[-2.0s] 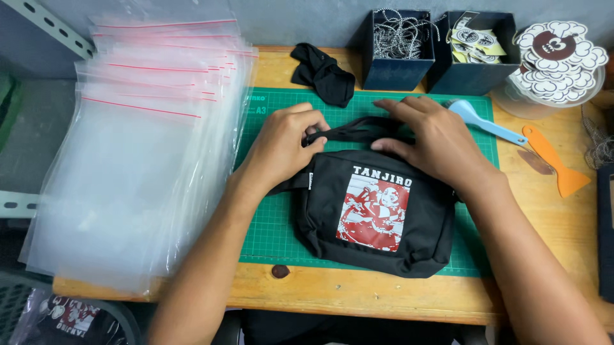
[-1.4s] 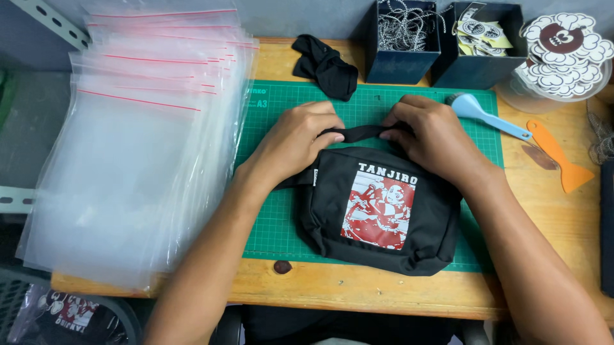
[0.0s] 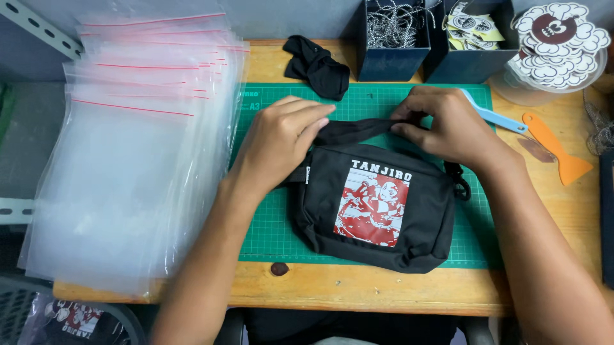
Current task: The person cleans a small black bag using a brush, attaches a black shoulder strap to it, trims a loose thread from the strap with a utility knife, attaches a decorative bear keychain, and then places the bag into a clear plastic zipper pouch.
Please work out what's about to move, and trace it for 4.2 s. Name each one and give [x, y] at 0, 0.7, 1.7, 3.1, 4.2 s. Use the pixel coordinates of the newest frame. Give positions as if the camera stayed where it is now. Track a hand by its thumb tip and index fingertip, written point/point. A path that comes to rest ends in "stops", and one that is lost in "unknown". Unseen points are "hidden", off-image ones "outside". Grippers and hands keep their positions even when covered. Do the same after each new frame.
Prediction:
black bag with red Tanjiro print: [374, 205] [369, 205] [355, 194] [365, 172] [370, 158]
black shoulder strap: [355, 129] [453, 185] hidden hidden [374, 93]
left hand: [325, 120]/[338, 111] [372, 151]/[357, 142] [353, 138]/[338, 134] [328, 116]/[328, 117] [300, 197]/[311, 200]
right hand: [397, 127]/[399, 122] [401, 168]/[393, 168] [401, 106]/[379, 110] [400, 130]/[391, 123] [401, 118]/[400, 111]

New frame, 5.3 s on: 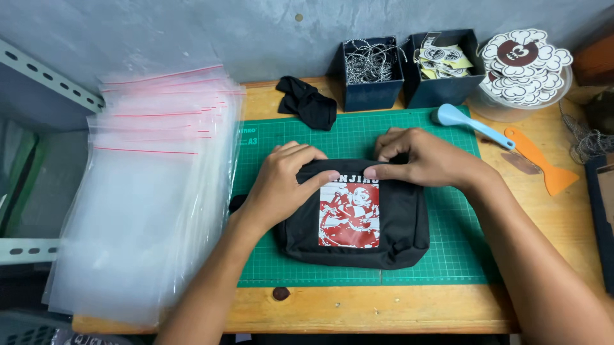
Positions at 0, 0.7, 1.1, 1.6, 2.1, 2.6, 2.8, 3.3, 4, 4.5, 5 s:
black bag with red Tanjiro print: [353, 214] [342, 213] [340, 210] [338, 212] [344, 212] [351, 213] [354, 213] [349, 214] [346, 216] stops
silver ball chain: hidden hidden [393, 45] [390, 48] [424, 13] [465, 146] [477, 185] hidden hidden hidden hidden
left hand: [336, 173]/[327, 165] [324, 165]/[317, 161] [326, 162]/[317, 151] [352, 184]/[342, 161] [353, 186]/[347, 161] [357, 178]/[354, 154] [399, 178]/[396, 153] [404, 185]/[394, 170] [393, 186]/[393, 171] [396, 190]/[398, 176] [399, 198]/[395, 178]
right hand: [367, 175]/[383, 182] [355, 175]/[351, 163] [411, 49]/[404, 44] [403, 54]/[400, 42] [449, 18]/outside [525, 73]/[516, 69] [452, 120]/[440, 117] [406, 165]/[409, 164] [403, 170]/[412, 167] [406, 182]/[408, 182] [410, 191]/[412, 187]

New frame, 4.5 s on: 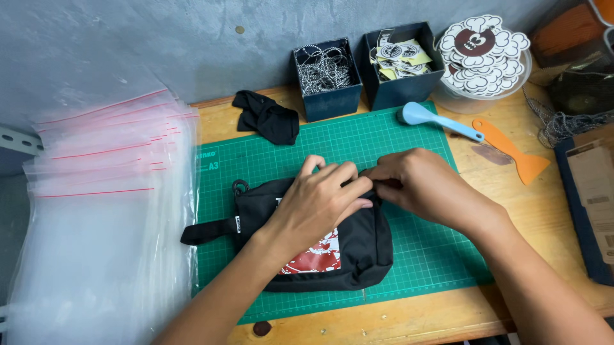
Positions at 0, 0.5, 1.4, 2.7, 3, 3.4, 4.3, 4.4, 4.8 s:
black bag with red Tanjiro print: [319, 235] [315, 239] [314, 236] [307, 233] stops
left hand: [365, 201]/[364, 187] [368, 210]/[362, 189] [363, 202]/[353, 188] [346, 178]/[350, 174] [343, 184]/[350, 177] [344, 186]/[348, 178] [348, 180]/[349, 175] [348, 180]/[350, 177] [350, 172]/[349, 171]
right hand: [375, 191]/[376, 190] [380, 200]/[381, 195] [361, 174]/[371, 180] [368, 170]/[361, 162] [366, 179]/[364, 173] [367, 178]/[366, 171] [356, 183]/[349, 176] [361, 191]/[351, 181] [360, 171]/[357, 171]

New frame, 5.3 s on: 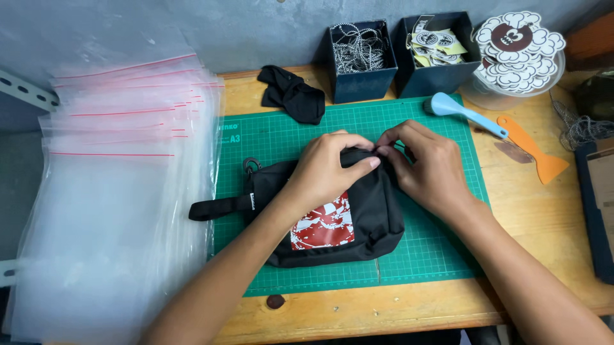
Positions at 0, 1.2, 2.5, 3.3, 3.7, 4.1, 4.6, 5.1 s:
silver ball chain: [375, 149] [376, 151] [373, 142] [397, 134] [416, 149] [429, 166] [435, 163] [421, 157]
brown and white skull-and-crossbones tag: [511, 36] [511, 36] [511, 36] [511, 36] [511, 36] [511, 41] [516, 60] [528, 66]
left hand: [373, 160]/[375, 147] [369, 157]/[374, 148] [367, 127]/[367, 129] [389, 152]/[393, 140] [391, 156]/[400, 153] [405, 166]/[408, 169] [420, 168]/[421, 170] [402, 157]/[410, 155]
right hand: [383, 147]/[383, 145] [385, 154]/[387, 150] [389, 143]/[384, 140] [394, 138]/[394, 133] [457, 88]/[456, 83] [491, 69]/[512, 52] [520, 70]/[560, 33] [549, 64]/[564, 51]

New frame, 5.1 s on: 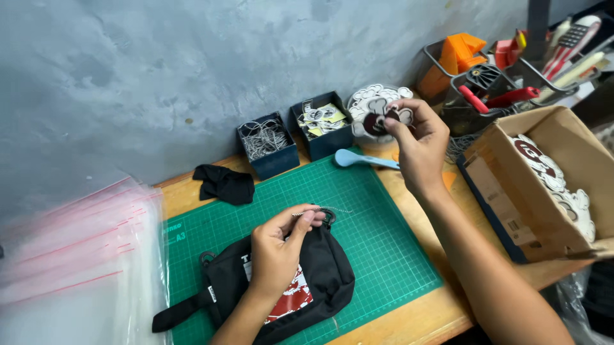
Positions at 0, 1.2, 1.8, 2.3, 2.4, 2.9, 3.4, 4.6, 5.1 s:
silver ball chain: [326, 209] [307, 204] [302, 215] [301, 217] [303, 218] [309, 214] [310, 215] [305, 210] [285, 203]
brown and white skull-and-crossbones tag: [382, 121] [344, 216] [334, 223] [336, 220] [335, 222] [332, 223] [341, 220] [318, 226] [301, 246]
left hand: [310, 214]/[319, 210] [299, 208]/[306, 203] [308, 215]/[314, 208] [304, 216]/[312, 209] [306, 217]/[314, 212] [307, 219]/[311, 214] [306, 218]/[309, 213] [301, 214]/[306, 210] [286, 204]/[286, 195]
right hand: [388, 119]/[392, 109] [336, 205]/[332, 204] [329, 216]/[322, 204] [332, 212]/[326, 201] [330, 215]/[323, 203] [326, 216]/[318, 205] [334, 206]/[320, 190] [310, 215]/[307, 203] [301, 222]/[299, 218]

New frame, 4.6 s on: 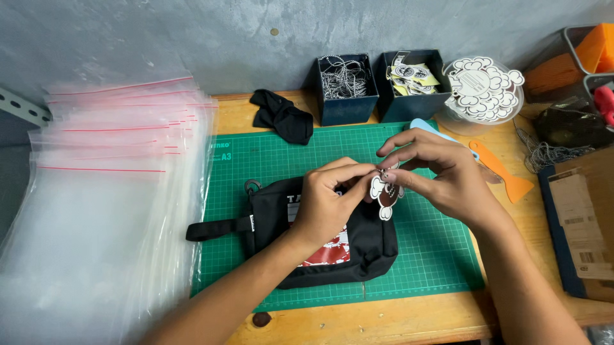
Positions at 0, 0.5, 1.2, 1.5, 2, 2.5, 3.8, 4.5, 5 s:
silver ball chain: [380, 171] [359, 157] [375, 160] [373, 169] [377, 168] [372, 167] [373, 160] [367, 166] [369, 160]
brown and white skull-and-crossbones tag: [387, 192] [361, 207] [366, 199] [367, 199] [364, 203] [368, 196] [376, 188] [375, 195] [373, 193]
left hand: [374, 173]/[383, 171] [365, 158]/[368, 148] [378, 171]/[374, 176] [378, 176]/[376, 178] [377, 175]/[379, 163] [366, 167]/[371, 167] [366, 179]/[379, 162] [358, 166]/[356, 175] [360, 160]/[359, 162]
right hand: [384, 177]/[384, 164] [366, 182]/[365, 177] [393, 153]/[390, 121] [383, 173]/[374, 162] [381, 156]/[382, 159] [377, 166]/[379, 165] [371, 163]/[373, 161] [366, 173]/[368, 178] [372, 167]/[374, 162]

